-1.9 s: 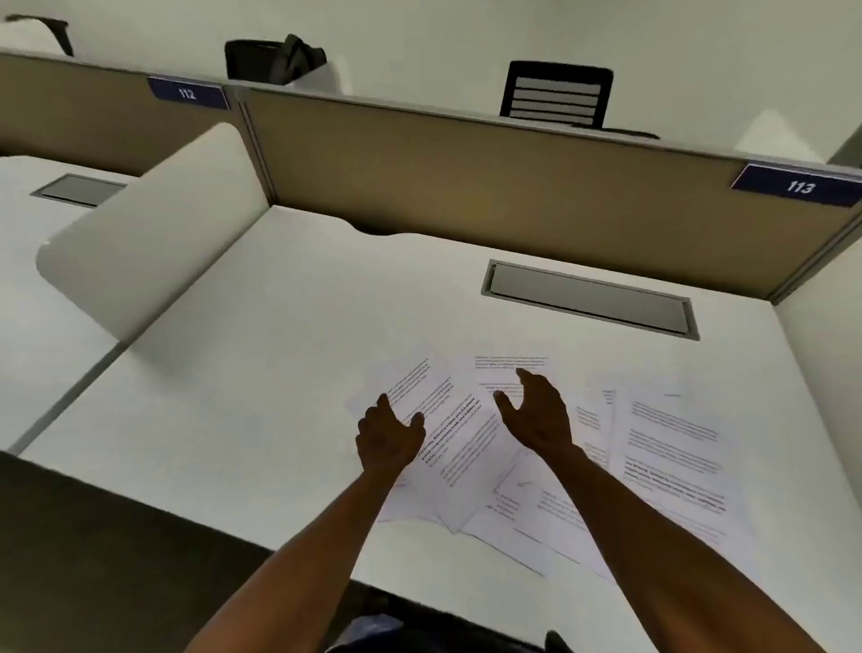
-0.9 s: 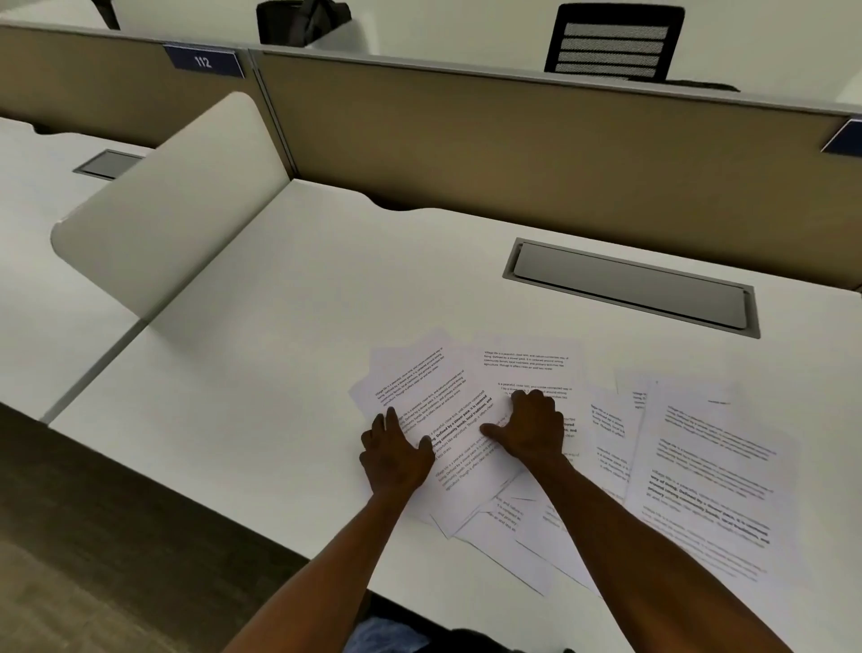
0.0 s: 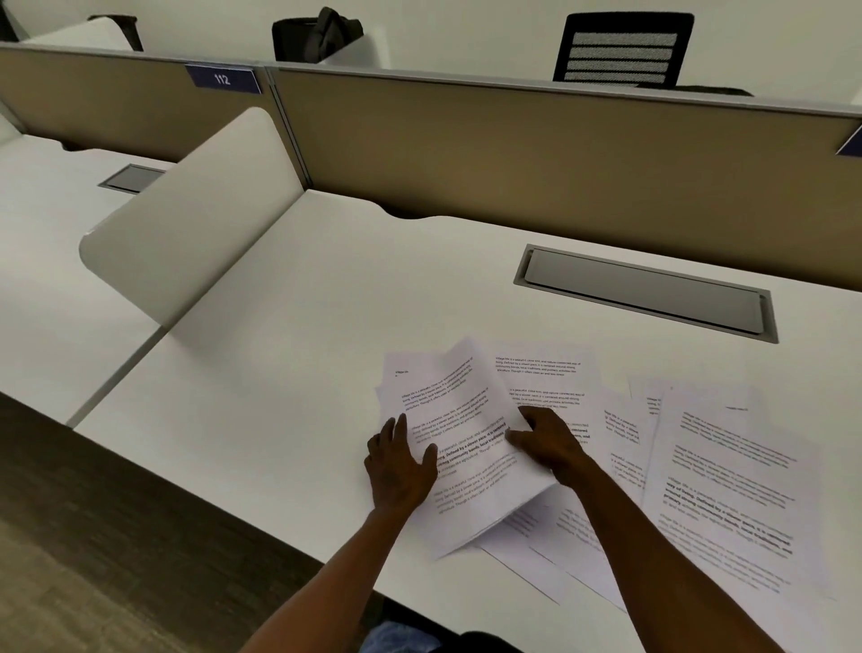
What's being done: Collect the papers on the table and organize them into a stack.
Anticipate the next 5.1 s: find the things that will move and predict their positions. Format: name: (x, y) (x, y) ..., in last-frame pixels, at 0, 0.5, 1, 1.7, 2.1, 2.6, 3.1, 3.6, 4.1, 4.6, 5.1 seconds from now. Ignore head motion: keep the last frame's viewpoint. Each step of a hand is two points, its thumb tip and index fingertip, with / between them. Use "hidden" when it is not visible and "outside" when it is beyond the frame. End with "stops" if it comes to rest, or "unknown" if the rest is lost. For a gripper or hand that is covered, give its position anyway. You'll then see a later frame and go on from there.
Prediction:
stack of printed papers: (465, 442) (587, 414) (585, 438) (549, 429) (540, 423) (545, 423) (573, 385) (466, 437) (453, 441) stops
printed paper sheet: (411, 390) (433, 433) (435, 436) (427, 439) (431, 439) (431, 439) (431, 439) (400, 430) hidden hidden hidden
left hand: (432, 445)/(399, 416) (441, 448)/(418, 416) (450, 471)/(410, 427) (497, 478)/(482, 423) (500, 476)/(481, 419) (502, 480)/(478, 422) (404, 450)/(374, 433) (404, 448)/(383, 430) (423, 474)/(389, 435) (431, 476)/(395, 433) (431, 478)/(396, 436)
right hand: (505, 433)/(506, 416) (633, 443)/(645, 427) (633, 472)/(642, 450) (581, 442)/(616, 421) (567, 435)/(604, 415) (589, 429)/(610, 415) (611, 425)/(617, 401) (509, 453)/(518, 429) (485, 450)/(508, 423) (482, 443)/(509, 415) (479, 437)/(492, 416)

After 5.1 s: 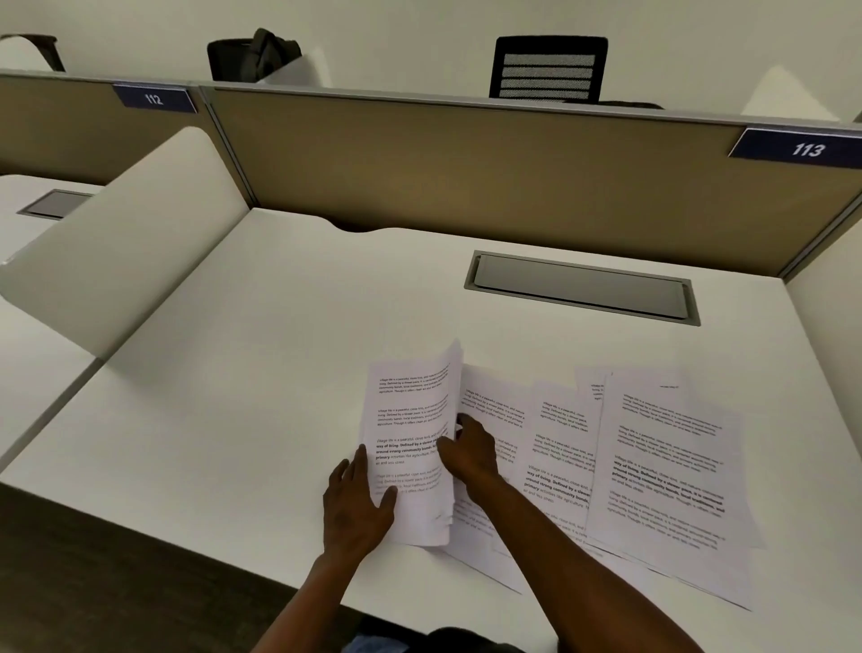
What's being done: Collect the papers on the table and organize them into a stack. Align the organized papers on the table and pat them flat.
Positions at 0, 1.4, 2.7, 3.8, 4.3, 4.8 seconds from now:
stack of printed papers: (411, 442) (361, 391) (656, 483) (674, 480) (695, 483) (733, 457)
left hand: (394, 484)/(357, 445) (328, 410)/(316, 383) (595, 490)/(604, 454) (639, 444)/(594, 421) (651, 455)/(667, 427) (669, 433)/(663, 413)
right hand: (438, 437)/(450, 415) (416, 403)/(418, 371) (704, 497)/(724, 483) (704, 494)/(752, 490) (711, 486)/(749, 492) (789, 471)/(796, 442)

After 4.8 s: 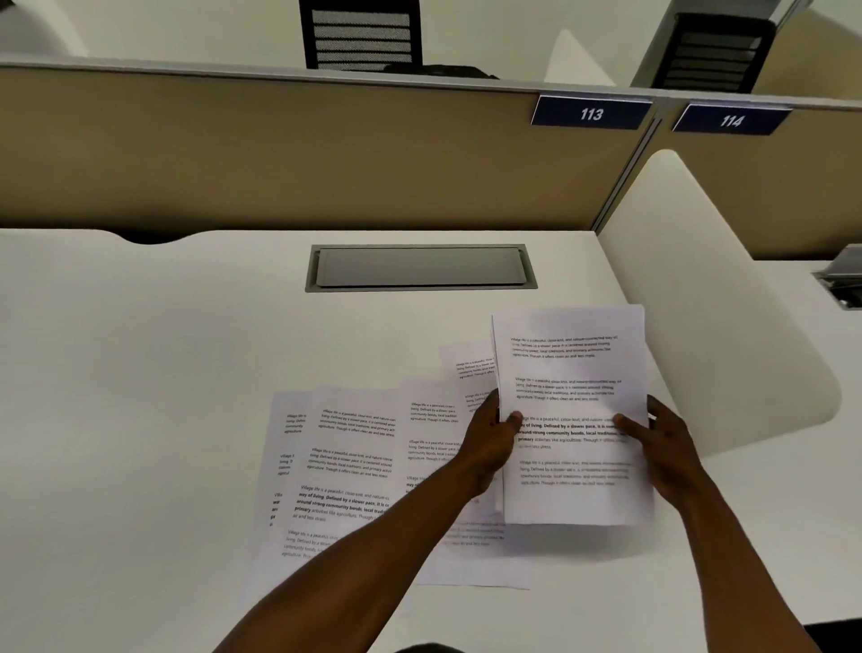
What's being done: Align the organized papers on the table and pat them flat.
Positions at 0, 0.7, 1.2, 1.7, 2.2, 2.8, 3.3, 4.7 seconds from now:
stack of printed papers: (570, 417) (545, 427) (547, 427) (539, 425) (540, 416) (544, 420) (516, 480) (514, 493)
printed paper sheet: (471, 370) (462, 356) (485, 339) hidden hidden hidden hidden hidden
printed paper sheet: (434, 451) (434, 451) (434, 451) (434, 451) (434, 451) (434, 451) (434, 451) (419, 482)
left hand: (516, 410)/(511, 389) (472, 375)/(432, 341) (494, 365)/(474, 332) (483, 368)/(479, 358) (501, 366)/(497, 349) (499, 374)/(507, 370) (481, 417)/(466, 392) (423, 419)/(386, 363)
right hand: (611, 418)/(614, 391) (583, 426)/(584, 407) (578, 429)/(580, 408) (578, 426)/(578, 403) (580, 419)/(578, 394) (592, 425)/(585, 402) (564, 478)/(558, 465) (566, 491)/(578, 467)

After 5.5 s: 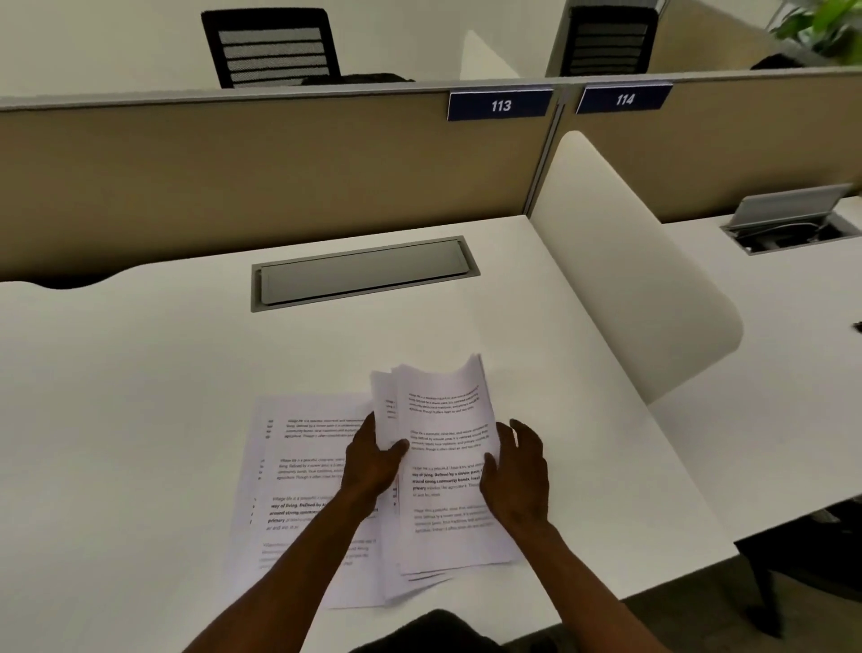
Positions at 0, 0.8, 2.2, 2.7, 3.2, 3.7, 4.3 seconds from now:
stack of printed papers: (446, 469) (444, 454) (483, 386) (467, 453) (494, 447) (490, 424) (495, 426)
left hand: (409, 441)/(388, 409) (396, 434)/(401, 397) (429, 398)/(422, 366) (403, 447)/(414, 428) (395, 458)/(422, 424) (416, 436)/(422, 438) (421, 433)/(430, 433)
right hand: (490, 457)/(501, 425) (492, 427)/(502, 405) (522, 413)/(530, 399) (537, 473)/(527, 437) (548, 459)/(545, 455) (549, 451)/(545, 447) (552, 456)/(549, 456)

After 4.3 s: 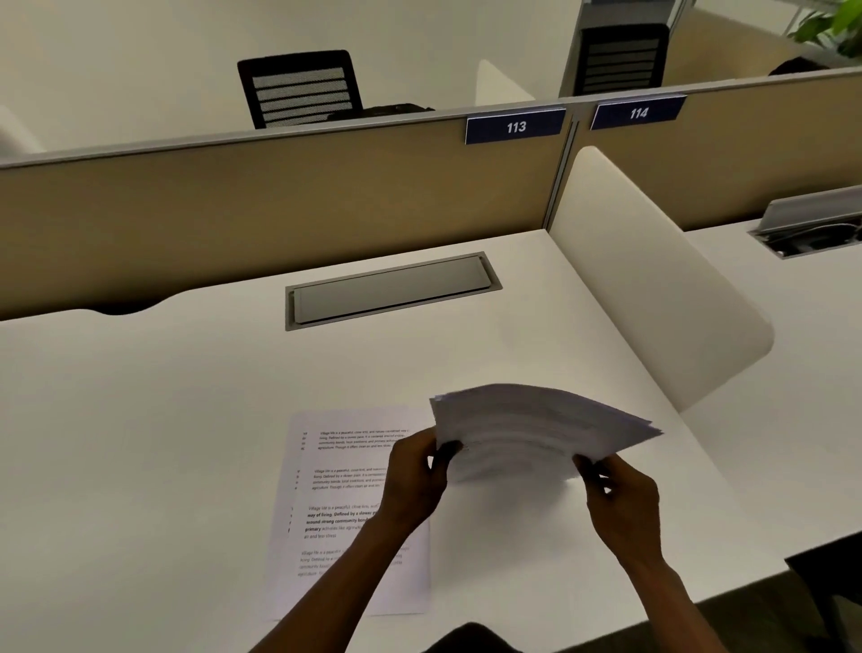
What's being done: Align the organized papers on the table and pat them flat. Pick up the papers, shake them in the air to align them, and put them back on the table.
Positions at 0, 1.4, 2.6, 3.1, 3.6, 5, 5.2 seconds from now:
stack of printed papers: (523, 434) (408, 488) (342, 533) (316, 531) (322, 491) (320, 446) (319, 448)
printed paper sheet: (347, 509) (310, 514) hidden hidden hidden hidden hidden
left hand: (450, 441)/(458, 441) (332, 518)/(254, 492) (295, 522)/(288, 493) (267, 520)/(268, 481) (268, 478)/(275, 441) (255, 483)/(255, 457) (258, 484)/(258, 457)
right hand: (581, 463)/(578, 463) (460, 485)/(464, 464) (390, 525)/(409, 501) (356, 500)/(385, 489) (368, 462)/(356, 464) (369, 475)/(368, 451) (369, 475)/(371, 451)

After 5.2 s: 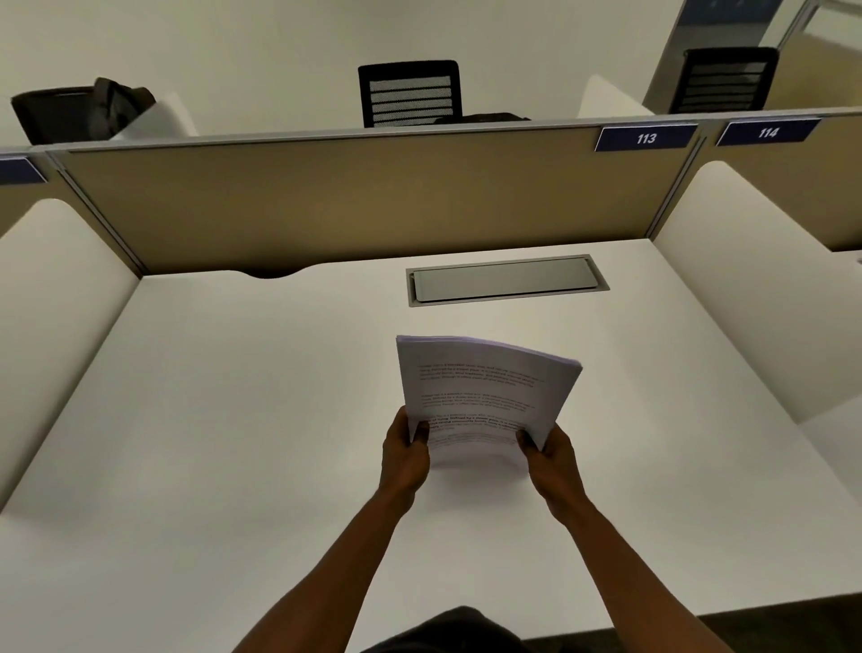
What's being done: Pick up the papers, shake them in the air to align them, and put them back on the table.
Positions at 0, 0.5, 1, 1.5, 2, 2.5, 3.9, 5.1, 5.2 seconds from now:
stack of printed papers: (478, 401) (488, 389) (473, 396) (460, 402) (454, 423) (482, 411) (447, 404) (452, 386) (443, 383)
left hand: (425, 424)/(432, 400) (406, 372)/(354, 346) (413, 349)/(418, 353) (386, 392)/(388, 388) (388, 429)/(389, 423) (384, 392)/(339, 345) (399, 409)/(407, 404) (395, 334)/(400, 339) (388, 336)/(392, 343)
right hand: (519, 431)/(519, 410) (543, 386)/(532, 374) (534, 376)/(524, 364) (518, 401)/(521, 383) (513, 439)/(521, 426) (537, 403)/(540, 410) (483, 412)/(483, 403) (478, 361)/(473, 365) (487, 360)/(483, 356)

